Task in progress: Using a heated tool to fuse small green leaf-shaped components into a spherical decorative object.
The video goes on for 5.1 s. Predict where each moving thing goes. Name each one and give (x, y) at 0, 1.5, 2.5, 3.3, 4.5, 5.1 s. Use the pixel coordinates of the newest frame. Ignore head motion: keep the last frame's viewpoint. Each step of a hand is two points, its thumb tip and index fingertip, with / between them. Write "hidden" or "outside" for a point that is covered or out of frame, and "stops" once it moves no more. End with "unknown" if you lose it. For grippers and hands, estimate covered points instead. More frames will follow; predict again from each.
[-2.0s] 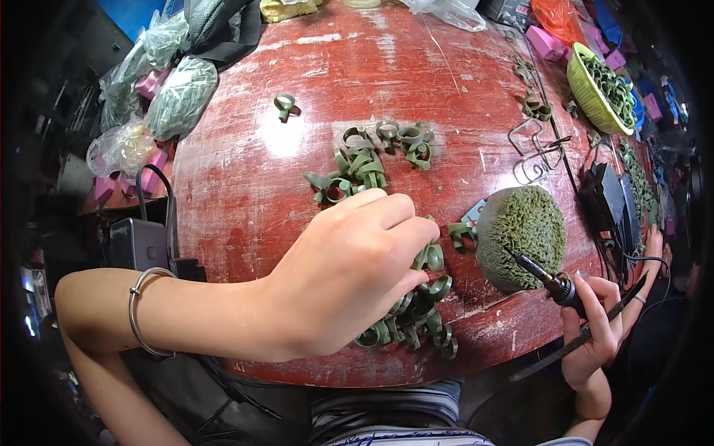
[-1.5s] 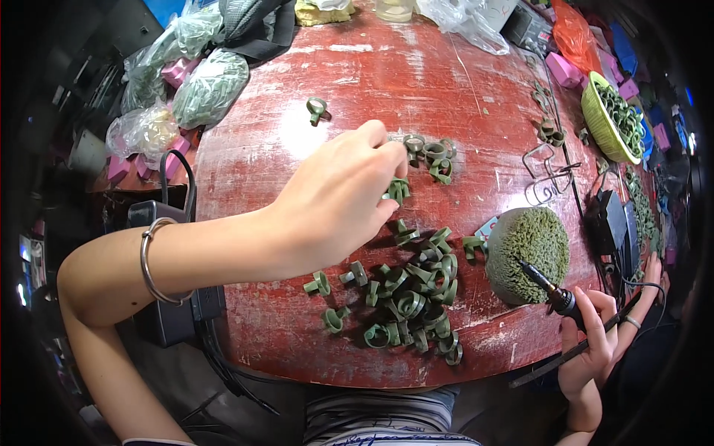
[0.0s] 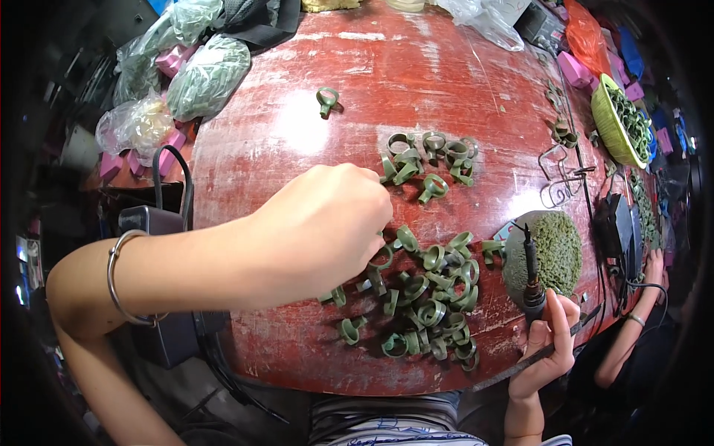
black soldering iron: (533, 292) (590, 325) (588, 350) (561, 369) (575, 364) (579, 318)
bluish-green wax ring: hidden (372, 424) (488, 348) (494, 350) (493, 346) (459, 321)
left hand: (366, 240)/(358, 230) (379, 439)/(400, 400) (475, 361)/(484, 325) (481, 365)/(497, 328) (483, 360)/(493, 324) (450, 332)/(456, 307)
right hand: (539, 321)/(550, 292) (603, 357)/(610, 326) (596, 365)/(605, 346) (575, 382)/(583, 369) (580, 374)/(592, 360) (584, 337)/(596, 315)

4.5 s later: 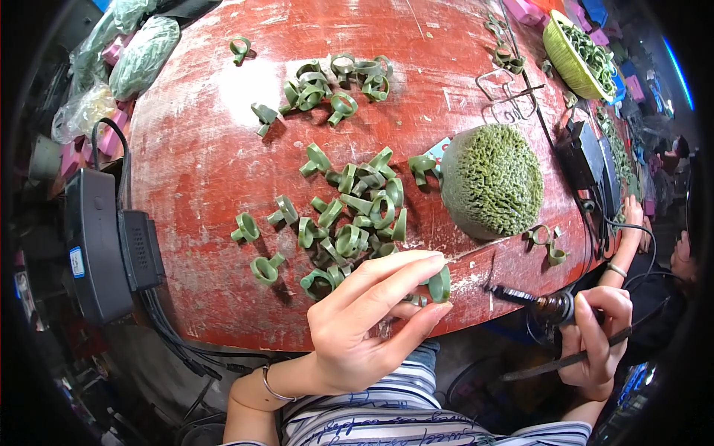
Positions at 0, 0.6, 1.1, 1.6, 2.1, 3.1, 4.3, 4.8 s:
black soldering iron: (552, 306) (548, 251) (552, 239) (554, 237) (556, 252) (564, 283) (548, 298) (574, 276)
bluish-green wax ring: (438, 284) (390, 257) (253, 170) (255, 175) stops
green wax ring: (341, 107) (341, 107) (341, 107) (344, 106) (459, 224) (458, 276) stops
left hand: (430, 304)/(431, 256) (387, 273)/(380, 237) (258, 182)/(237, 153) (334, 102)/(328, 82) (462, 250)/(450, 243) (452, 293)/(451, 248) (440, 298)/(455, 248) (443, 297)/(448, 248)
right hand: (562, 319)/(573, 299) (560, 274)/(569, 246) (560, 264)/(570, 232) (564, 260)/(573, 229) (572, 281)/(577, 252) (578, 305)/(583, 281) (567, 311)/(572, 297) (583, 296)/(594, 274)

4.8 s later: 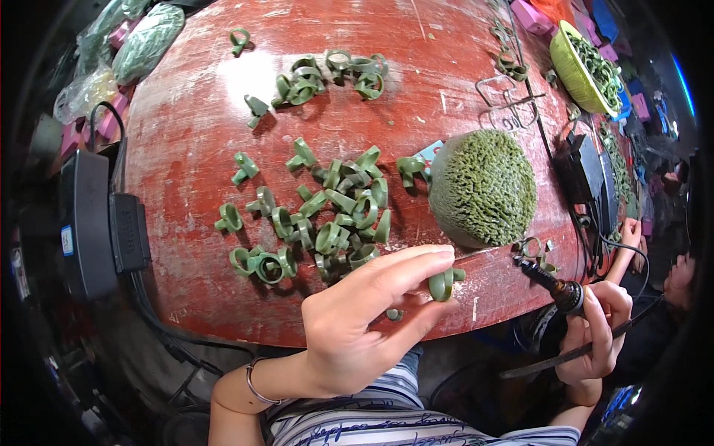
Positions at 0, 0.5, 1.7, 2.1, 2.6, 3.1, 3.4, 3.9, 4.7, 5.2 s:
black soldering iron: (564, 293) (560, 269) (558, 249) (552, 257) (549, 265) (547, 260) (546, 264) (545, 264) stops
green wax ring: (443, 284) (327, 298) (318, 295) stops
green wax ring: (255, 109) (255, 109) hidden (297, 116) (343, 262) hidden hidden hidden hidden hidden
green wax ring: hidden hidden hidden hidden hidden hidden (323, 99) (322, 97) (374, 235) hidden
green wax ring: hidden hidden hidden hidden hidden hidden hidden hidden (300, 102) (347, 145)
left hand: (426, 302)/(435, 253) (332, 311)/(315, 281) (296, 110)/(271, 94) (301, 139)/(293, 94) (345, 279)/(360, 236) (321, 142)/(318, 111) (312, 113)/(301, 104) (320, 108)/(320, 81) (371, 253)/(384, 204) (306, 127)/(315, 111)
right hand: (572, 314)/(585, 293) (570, 295)/(582, 266) (571, 281)/(579, 254) (563, 286)/(574, 256) (560, 288)/(571, 263) (557, 286)/(568, 263) (551, 287)/(562, 262) unknown

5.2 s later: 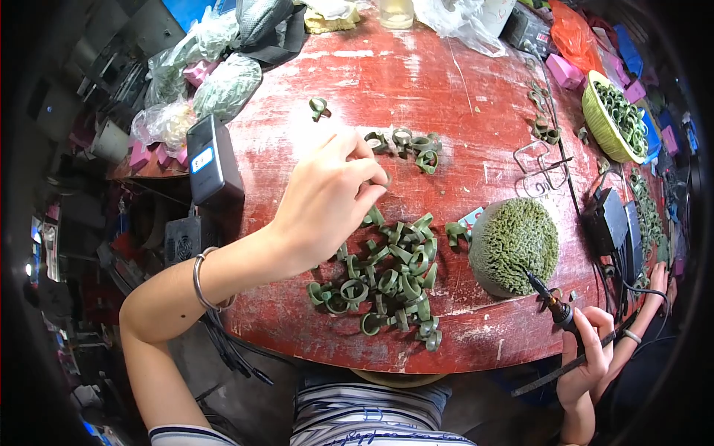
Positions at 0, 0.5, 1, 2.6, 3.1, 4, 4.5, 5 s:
black soldering iron: (560, 311) (559, 311) (559, 313) (572, 305) (554, 362) (543, 362) (542, 363) (562, 335)
green wax ring: (406, 213) (441, 253) (474, 292) stops
green wax ring: (351, 171) (351, 171) (351, 171) (460, 333) (460, 333) (453, 333) stops
left hand: (372, 192)/(380, 180) (425, 281)/(428, 263) (339, 183)/(353, 153) (449, 358)/(460, 318) (451, 357)/(465, 316) (448, 356)/(461, 315) stops
right hand: (566, 330)/(577, 310) (566, 330)/(577, 310) (566, 330)/(576, 310) (599, 339)/(590, 307) (572, 375)/(575, 362) (561, 379)/(558, 364) (559, 378)/(556, 365) (575, 367)/(576, 339)

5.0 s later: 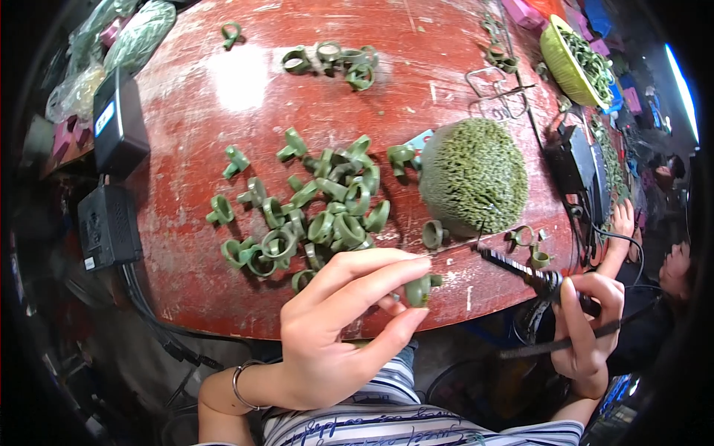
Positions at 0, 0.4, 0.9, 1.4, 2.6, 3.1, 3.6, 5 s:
black soldering iron: (542, 282) (549, 254) (551, 298) (531, 318) (544, 309) (555, 281) (527, 269) (475, 316)
left hand: (409, 314)/(422, 264) (417, 314)/(422, 266) (416, 317)/(424, 265) (418, 321)/(428, 270) (420, 318)/(432, 268) (425, 320)/(431, 268) (425, 306)/(431, 266) unknown
right hand: (559, 317)/(562, 287) (577, 312)/(573, 259) (567, 320)/(573, 301) (548, 341)/(553, 327) (557, 325)/(565, 313) (544, 300)/(570, 263) (518, 289)/(534, 276) (452, 336)/(478, 306)

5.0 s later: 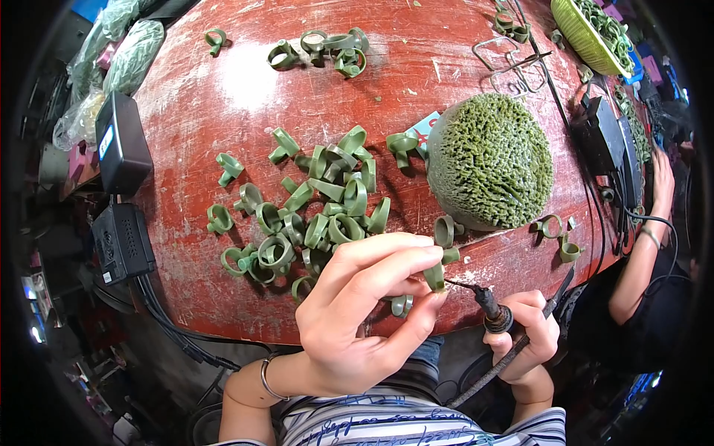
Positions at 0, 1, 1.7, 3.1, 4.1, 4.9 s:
black soldering iron: (496, 317) (497, 317) (498, 316) (536, 279) (526, 293) (531, 296)
green wax ring: hidden (434, 271) (435, 270) (435, 279) (439, 300) (447, 318)
right hand: (470, 338)/(500, 305) (471, 338)/(500, 305) (472, 336)/(500, 305) (523, 293)/(536, 283) (511, 310)/(524, 294) (520, 309)/(524, 297)

